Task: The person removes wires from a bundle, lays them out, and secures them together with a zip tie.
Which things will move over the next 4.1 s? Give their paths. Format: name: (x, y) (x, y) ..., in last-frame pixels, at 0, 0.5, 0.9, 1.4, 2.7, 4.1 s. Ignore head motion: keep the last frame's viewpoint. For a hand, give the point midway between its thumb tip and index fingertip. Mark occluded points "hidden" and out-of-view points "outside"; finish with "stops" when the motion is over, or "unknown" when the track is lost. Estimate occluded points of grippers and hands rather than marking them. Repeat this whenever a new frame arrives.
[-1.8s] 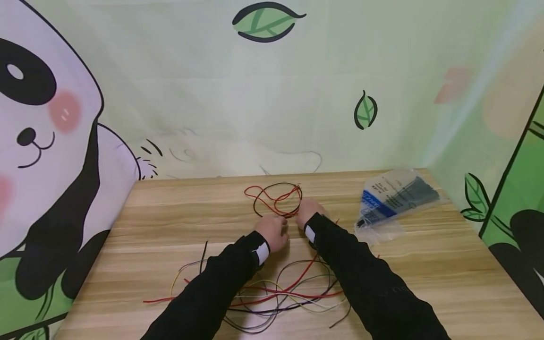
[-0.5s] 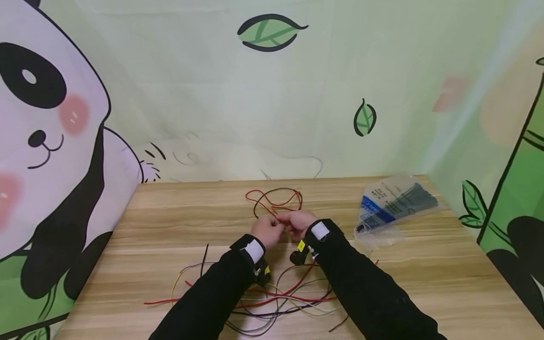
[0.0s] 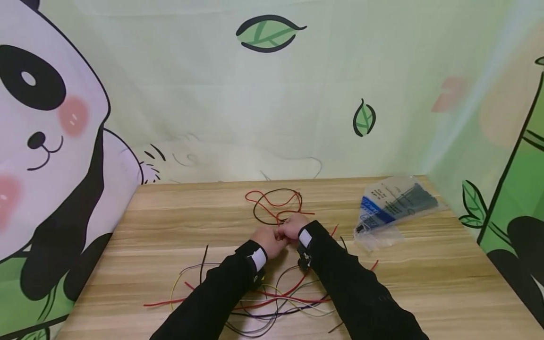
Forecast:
short red wire: (280, 214) (282, 214) (282, 218) (283, 225) (280, 230) (271, 294)
left hand: (280, 238) (277, 242) (272, 248) (266, 252) (255, 262) (226, 289)
right hand: (279, 229) (280, 226) (280, 226) (282, 225) (282, 214) (307, 279)

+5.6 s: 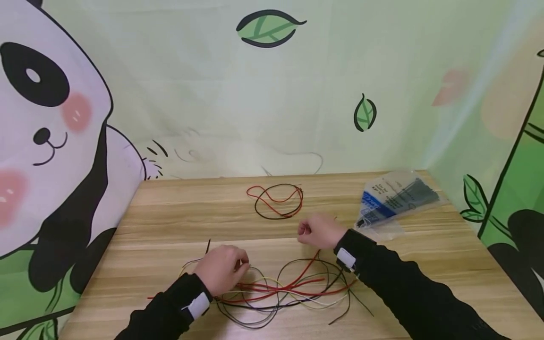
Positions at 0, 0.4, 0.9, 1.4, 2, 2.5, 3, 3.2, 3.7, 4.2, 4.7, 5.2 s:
long red wire: (262, 192) (262, 192) (262, 192) (262, 192) (263, 192) (265, 192) (273, 182) (277, 179) (287, 175) (294, 184) (292, 192) (285, 204)
left hand: (247, 259) (263, 237) (275, 228) (278, 229) (277, 230) (278, 230) (278, 231) (278, 230) (277, 210) (277, 216) (277, 224) (277, 233)
right hand: (295, 232) (294, 214) (293, 211) stops

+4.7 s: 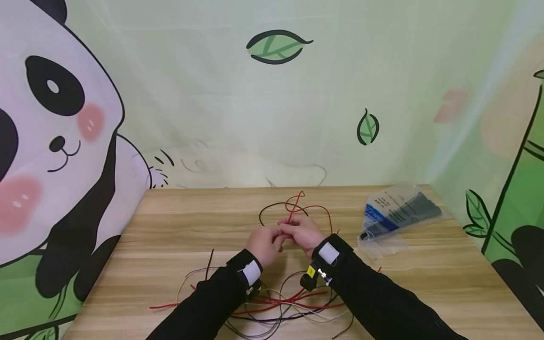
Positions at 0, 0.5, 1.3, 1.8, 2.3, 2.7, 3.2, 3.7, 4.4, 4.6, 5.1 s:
long red wire: (297, 202) (290, 214) (289, 215) (289, 215) (299, 217) (308, 205) (303, 199) (307, 208) (311, 222) (310, 224) (309, 229)
left hand: (281, 234) (280, 243) (276, 246) (271, 254) (268, 264) (263, 271) (255, 279) (245, 285) (229, 288) (221, 287) (210, 287)
right hand: (276, 220) (277, 226) (273, 232) (274, 233) (280, 224) (282, 217) (288, 206) (302, 193) (334, 185) (342, 183) (352, 188)

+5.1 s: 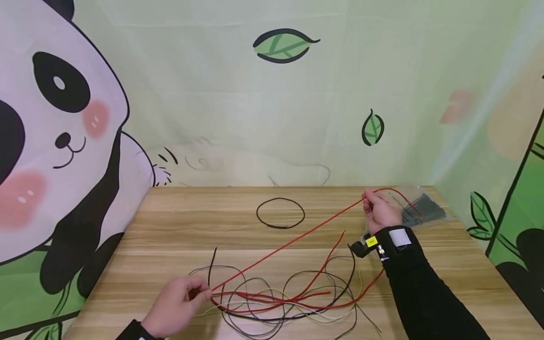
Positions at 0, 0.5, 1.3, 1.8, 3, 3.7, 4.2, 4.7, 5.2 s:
long red wire: (313, 230) (309, 243) (296, 262) (283, 285) (283, 298) stops
left hand: (214, 285) (203, 286) (184, 275) (176, 288) (189, 270) (256, 242) (267, 229) (269, 231) (267, 220)
right hand: (356, 188) (375, 197) (385, 225) (384, 246) (420, 233) (282, 224) (280, 222) (283, 223) (278, 225)

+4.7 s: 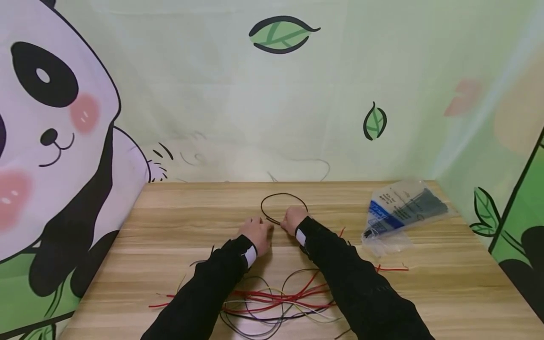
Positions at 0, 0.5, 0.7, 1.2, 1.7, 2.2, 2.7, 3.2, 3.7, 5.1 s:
black wire: (284, 194) (287, 199) (288, 204) (295, 207) (294, 207) (299, 203) (310, 200) (319, 203) (306, 190) (304, 206)
left hand: (268, 228) (266, 218) (267, 218) (274, 218) (275, 227) (271, 230) (272, 239) (275, 249) (274, 254) (266, 274)
right hand: (282, 220) (277, 222) (274, 226) (269, 214) (266, 216) (266, 214) (272, 209) (278, 212) (280, 211) (297, 197)

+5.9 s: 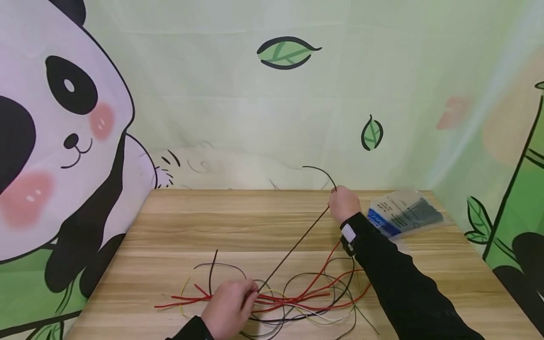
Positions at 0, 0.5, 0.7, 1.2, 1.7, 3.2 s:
black wire: (309, 230) (308, 236) (308, 237) (299, 239) (295, 250) (284, 290)
left hand: (257, 284) (247, 289) (243, 290) (227, 281) (220, 282) (202, 283)
right hand: (325, 191) (342, 185) (350, 182) (352, 186) (356, 199) (349, 275)

